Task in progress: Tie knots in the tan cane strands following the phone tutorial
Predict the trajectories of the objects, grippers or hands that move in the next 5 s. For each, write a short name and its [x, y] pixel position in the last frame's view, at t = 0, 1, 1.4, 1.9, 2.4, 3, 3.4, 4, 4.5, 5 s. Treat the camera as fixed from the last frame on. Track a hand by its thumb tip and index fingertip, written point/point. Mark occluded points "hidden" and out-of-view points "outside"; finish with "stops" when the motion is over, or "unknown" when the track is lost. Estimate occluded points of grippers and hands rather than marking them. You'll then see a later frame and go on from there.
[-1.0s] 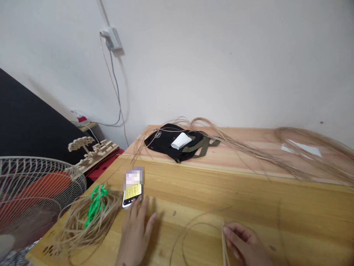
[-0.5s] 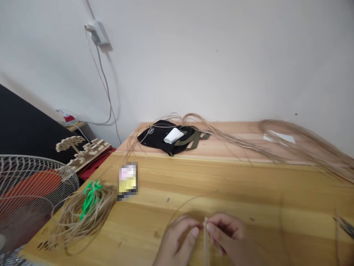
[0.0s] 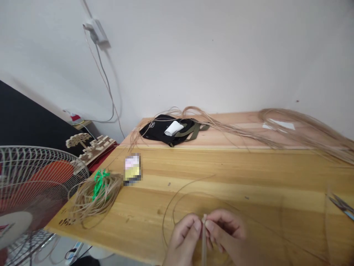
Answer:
knotted tan cane strands: [205, 220] [205, 227] [201, 221] [199, 219] [197, 214] [196, 214] [196, 214] [195, 212] [196, 209] [200, 208]
left hand: [201, 220]/[206, 236] [202, 230]/[205, 243] [201, 226]/[203, 237] [198, 220]/[200, 235] [197, 217]/[199, 229] [198, 217]/[198, 213] [197, 217]/[198, 209] [192, 221]/[196, 209] [193, 220]/[198, 208] [196, 220]/[199, 207]
right hand: [205, 222]/[204, 230] [205, 230]/[205, 237] [201, 225]/[200, 233] [200, 221]/[198, 230] [199, 218]/[196, 222] [198, 217]/[196, 224] [199, 217]/[195, 224] [199, 219]/[194, 220] [200, 215]/[195, 216] [203, 211]/[199, 215]

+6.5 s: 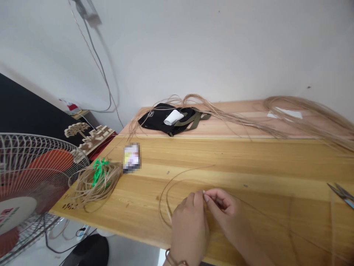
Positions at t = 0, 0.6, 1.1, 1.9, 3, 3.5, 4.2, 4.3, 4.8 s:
knotted tan cane strands: [204, 194] [205, 178] [207, 165] [206, 168] [208, 166] stops
left hand: [198, 204]/[205, 202] [200, 183]/[206, 183] [206, 170]/[212, 171] [151, 153]/[143, 148] [207, 171]/[209, 169] [206, 172]/[208, 166] stops
right hand: [205, 196]/[202, 200] [206, 178]/[204, 182] [208, 166]/[207, 172] stops

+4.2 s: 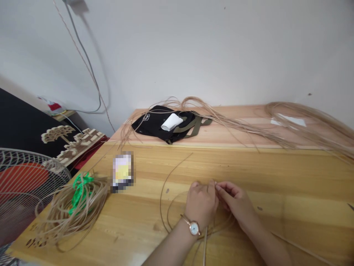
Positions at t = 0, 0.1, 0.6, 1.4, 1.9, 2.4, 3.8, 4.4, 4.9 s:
left hand: [213, 191]/[214, 182] [213, 192]/[215, 182] [216, 194]/[217, 184] [215, 193]/[217, 186] [215, 193]/[216, 185] [216, 193]/[216, 186] [215, 193]/[216, 187] [214, 194]/[216, 187] [215, 193]/[219, 189]

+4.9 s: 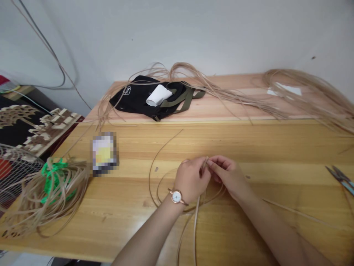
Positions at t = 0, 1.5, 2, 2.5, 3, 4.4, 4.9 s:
left hand: [206, 168]/[210, 163] [207, 165]/[212, 159] [205, 166]/[213, 157] [206, 166]/[213, 153] [214, 164]/[213, 156] [207, 167]/[213, 159] [207, 166]/[213, 160]
right hand: [206, 161]/[207, 164] [211, 162]/[208, 163] [211, 161]/[209, 164] [212, 160]/[211, 164] [214, 160]/[213, 163] [210, 163]/[208, 164] [209, 162]/[208, 164]

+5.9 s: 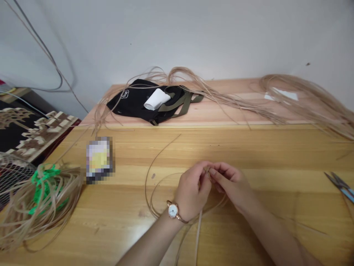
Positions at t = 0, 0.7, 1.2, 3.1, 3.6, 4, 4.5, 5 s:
knotted tan cane strands: [207, 169] [208, 170] [210, 169] [202, 166] [198, 162] [197, 161] [198, 162] [201, 162]
left hand: [208, 175]/[215, 167] [208, 174]/[216, 169] [213, 173]/[212, 165] [201, 165]/[203, 168] [196, 158]/[198, 162] [196, 158]/[197, 162] [197, 160]/[198, 163] [199, 161]/[201, 163]
right hand: [209, 169]/[206, 171] [209, 170]/[206, 172] [212, 169]/[209, 171] [123, 188]/[114, 175] [104, 184]/[103, 170] [103, 185]/[103, 172] [77, 201]/[86, 182] [82, 188]/[94, 177]

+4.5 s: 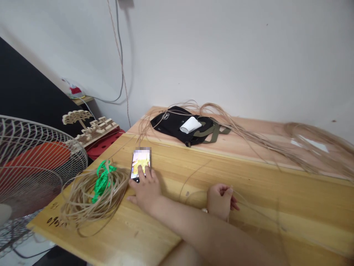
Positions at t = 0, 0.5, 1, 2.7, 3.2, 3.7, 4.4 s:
knotted tan cane strands: [232, 190] [234, 191] [234, 190] [233, 190] [232, 189] [236, 193] [241, 198]
right hand: [124, 198]/[130, 183] [133, 187]/[139, 180] [132, 189]/[137, 182] [183, 186]/[180, 176] [140, 190]/[143, 174] [227, 179]/[220, 169] [247, 203]/[239, 205]

